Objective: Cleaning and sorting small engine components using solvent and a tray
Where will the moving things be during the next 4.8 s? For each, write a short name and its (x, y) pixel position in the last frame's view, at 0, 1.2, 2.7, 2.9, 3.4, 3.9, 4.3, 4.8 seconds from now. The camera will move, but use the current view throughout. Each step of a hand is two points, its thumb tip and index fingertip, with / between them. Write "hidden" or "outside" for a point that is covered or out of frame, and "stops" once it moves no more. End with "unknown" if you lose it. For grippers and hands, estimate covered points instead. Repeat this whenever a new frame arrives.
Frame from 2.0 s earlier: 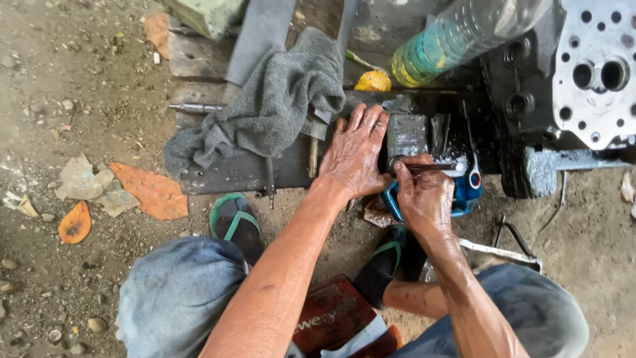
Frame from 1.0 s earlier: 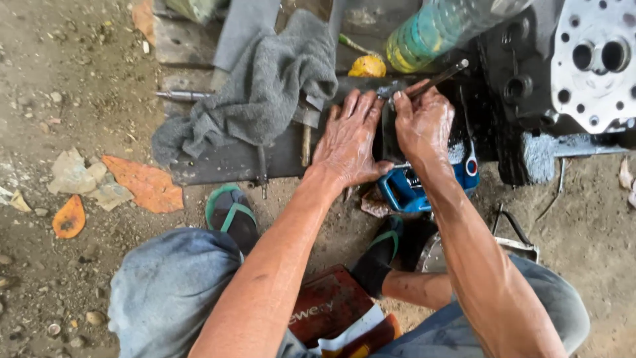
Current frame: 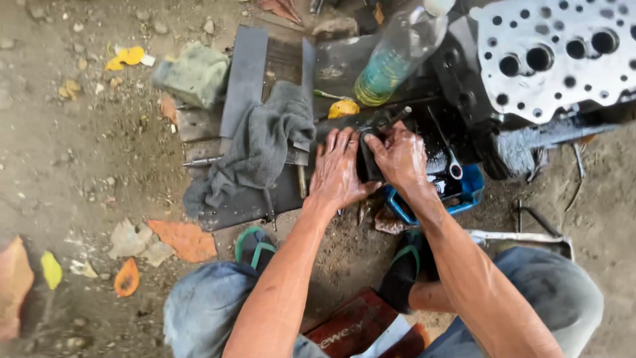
metal engine valve: (389, 123) (369, 137) (397, 157) (388, 121) (399, 153) (400, 169) (397, 167) (392, 149)
right hand: (366, 140)/(384, 141) (358, 142)/(365, 139) (377, 161)/(385, 165) (373, 134)/(380, 134) (379, 161)/(387, 161) (379, 171)/(385, 173) (378, 170)/(382, 172) (372, 157)/(377, 161)

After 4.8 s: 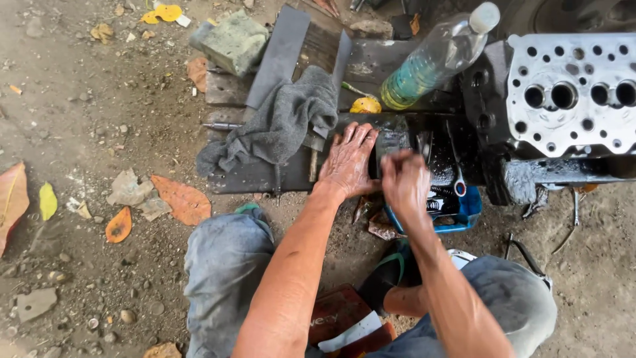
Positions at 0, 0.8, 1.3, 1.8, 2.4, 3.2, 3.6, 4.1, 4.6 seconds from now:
metal engine valve: (405, 155) (408, 166) (411, 141) (406, 123) (406, 167) (405, 161) (407, 147) (404, 176) (448, 157)
right hand: (384, 159)/(387, 164) (385, 161)/(390, 164) (388, 147)/(393, 150) (389, 131)/(393, 132) (384, 165)/(387, 171) (384, 163)/(388, 165) (385, 152)/(389, 156) (381, 174)/(385, 175) (415, 150)/(412, 155)

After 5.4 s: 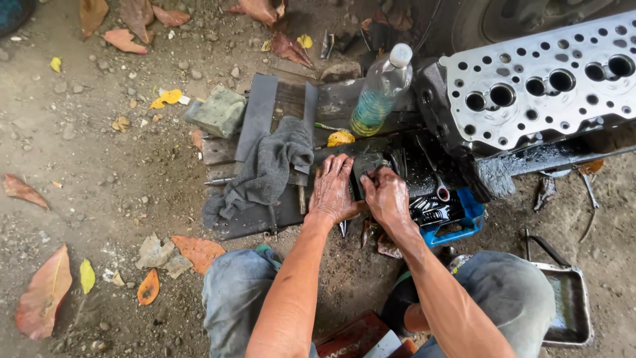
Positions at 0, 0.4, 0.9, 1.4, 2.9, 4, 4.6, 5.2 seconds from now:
metal engine valve: (376, 172) (371, 147) (375, 162) (364, 156) hidden (372, 155) (388, 197) (376, 149)
left hand: (366, 203)/(352, 162) (366, 209)/(352, 163) (365, 205)/(352, 161) (364, 212)/(348, 167) (354, 208)/(343, 168) (364, 213)/(349, 167) (366, 210)/(350, 163) (370, 211)/(350, 163)
right hand: (363, 180)/(369, 181) (359, 158)/(365, 162) (360, 172)/(368, 175) (353, 166)/(360, 157) (355, 200)/(359, 203) (358, 166)/(364, 168) (367, 202)/(373, 202) (362, 161)/(367, 161)

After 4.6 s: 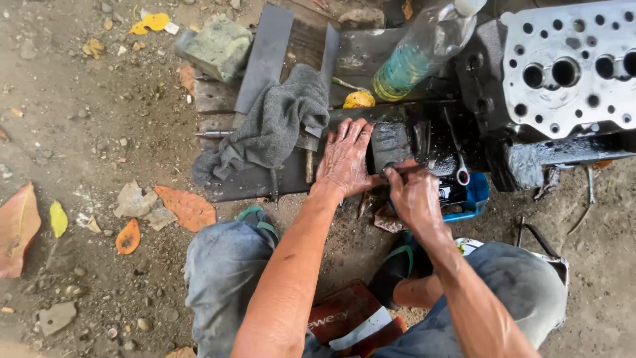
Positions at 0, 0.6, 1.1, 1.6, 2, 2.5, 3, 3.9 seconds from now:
metal engine valve: (408, 168) (404, 113) (406, 120) (402, 150) (409, 139) (410, 160) (415, 165) (414, 135)
right hand: (386, 172)/(391, 172) (386, 125)/(390, 125) (387, 133)/(391, 136) (383, 158)/(388, 162) (389, 148)/(395, 154) (388, 163)/(391, 169) (394, 169)/(399, 172) (392, 145)/(398, 147)

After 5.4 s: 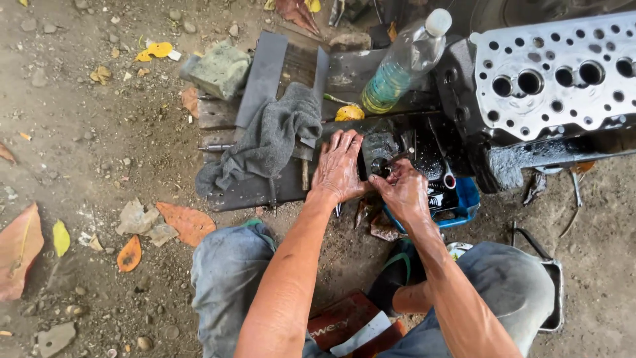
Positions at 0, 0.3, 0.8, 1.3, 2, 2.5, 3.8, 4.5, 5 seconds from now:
metal engine valve: (394, 165) (389, 135) (383, 128) (388, 131) (393, 140) (391, 122) (393, 153) (389, 141) (384, 127)
right hand: (371, 178)/(390, 170) (371, 145)/(379, 146) (368, 137)/(373, 141) (373, 141)/(377, 145) (375, 149)/(381, 152) (373, 133)/(378, 139) (375, 160)/(379, 163) (371, 147)/(379, 153) (367, 137)/(375, 142)

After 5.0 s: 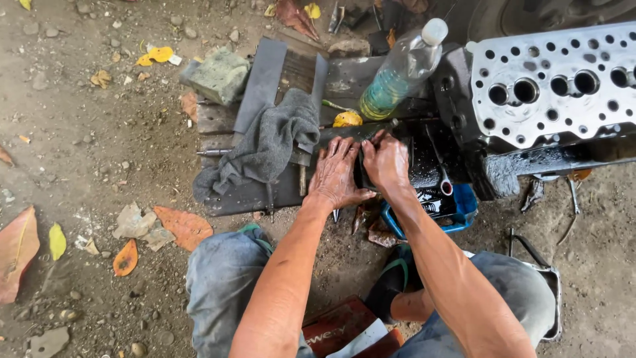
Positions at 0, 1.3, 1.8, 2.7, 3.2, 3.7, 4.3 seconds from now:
metal engine valve: (382, 134) (390, 136) (386, 130) (387, 138) (390, 138) (409, 222) (414, 163)
right hand: (365, 144)/(373, 148) (371, 144)/(377, 147) (370, 142)/(376, 145) (369, 147)/(375, 153) (368, 146)/(373, 151) (414, 206)/(413, 220) (378, 168)/(382, 174)

